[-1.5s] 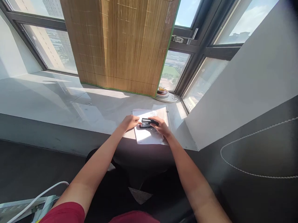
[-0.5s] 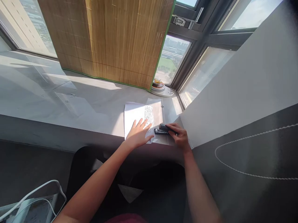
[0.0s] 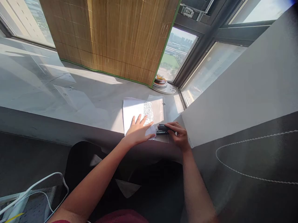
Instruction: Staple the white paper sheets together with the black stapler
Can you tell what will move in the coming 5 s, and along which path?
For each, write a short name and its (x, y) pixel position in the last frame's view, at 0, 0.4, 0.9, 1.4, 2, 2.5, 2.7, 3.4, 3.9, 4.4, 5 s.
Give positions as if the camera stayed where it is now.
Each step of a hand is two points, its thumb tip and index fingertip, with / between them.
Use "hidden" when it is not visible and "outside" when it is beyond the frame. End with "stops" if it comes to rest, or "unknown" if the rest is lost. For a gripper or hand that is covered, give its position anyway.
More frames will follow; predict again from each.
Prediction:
left hand: (155, 135)/(154, 123) (157, 139)/(157, 125) (158, 140)/(157, 124) (159, 139)/(157, 125) (159, 139)/(158, 124) (159, 140)/(157, 124) (159, 140)/(157, 124) (159, 140)/(158, 123) (159, 140)/(157, 122) (160, 138)/(156, 120) (157, 138)/(157, 124)
right hand: (168, 129)/(164, 125) (167, 128)/(163, 123) (164, 129)/(158, 123) (163, 129)/(158, 123) (161, 129)/(162, 116) (160, 112)/(155, 115) (158, 114)/(154, 117) (157, 115)/(155, 118) (156, 117)/(155, 119) (154, 117)/(154, 118) (158, 113)/(155, 115)

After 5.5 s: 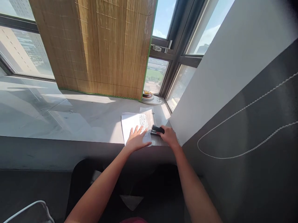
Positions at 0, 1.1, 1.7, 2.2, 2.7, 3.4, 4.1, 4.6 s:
black stapler: (158, 131) (148, 120) (153, 121) (142, 118) (105, 111) (105, 111) (105, 111) (127, 116)
white paper sheets: (135, 126) (131, 131) stops
left hand: (151, 143)/(148, 130) (108, 119)/(110, 117) (99, 121)/(95, 116) (100, 121)/(95, 117) (92, 117)/(93, 116) (91, 116)/(96, 119) (121, 124)/(123, 118) (122, 124)/(123, 119)
right hand: (157, 134)/(157, 132) (148, 122)/(148, 121) (159, 115)/(158, 115) unknown

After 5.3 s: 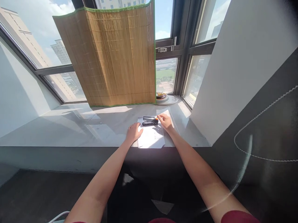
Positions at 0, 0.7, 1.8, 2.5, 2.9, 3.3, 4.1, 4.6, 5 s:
left hand: (141, 129)/(141, 125) (142, 128)/(139, 121) (142, 129)/(138, 120) (140, 127)/(136, 120) (130, 121)/(132, 118) (129, 122)/(135, 120) (138, 122)/(139, 124) stops
right hand: (156, 115)/(156, 119) (158, 115)/(159, 123) (158, 117)/(161, 122) (152, 123)/(152, 118) (152, 125)/(152, 121) (150, 124)/(148, 124) (152, 123)/(147, 125) (151, 123)/(147, 125) (155, 121)/(151, 121)

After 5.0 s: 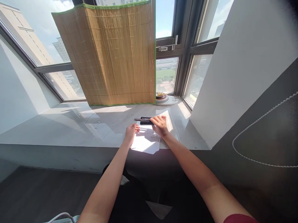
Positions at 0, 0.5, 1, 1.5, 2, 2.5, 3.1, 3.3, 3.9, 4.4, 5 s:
left hand: (138, 122)/(138, 125) (141, 125)/(142, 126) (143, 127)/(143, 127) (145, 128)/(146, 130) (146, 129)/(147, 127) (147, 131)/(148, 132) (146, 131)/(148, 128) (146, 129)/(148, 130) (147, 128)/(147, 132) (151, 133)/(152, 133) (135, 117)/(137, 113)
right hand: (154, 122)/(151, 122) (152, 124)/(152, 122) (146, 126)/(146, 122) (144, 129)/(144, 130) (145, 126)/(146, 127) (144, 128)/(145, 129) (153, 119)/(153, 121) (164, 117)/(163, 119) (163, 117)/(160, 117) (167, 118)/(166, 116) (171, 119)/(170, 116)

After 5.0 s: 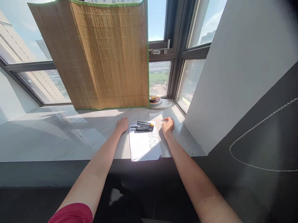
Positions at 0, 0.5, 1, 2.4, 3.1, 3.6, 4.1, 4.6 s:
left hand: (128, 122)/(129, 118) (126, 130)/(130, 129) (126, 125)/(128, 128) (133, 131)/(133, 130) (129, 127)/(130, 127) stops
right hand: (165, 124)/(164, 121) (150, 122)/(150, 123) (149, 127)/(147, 124) (148, 132)/(144, 126) stops

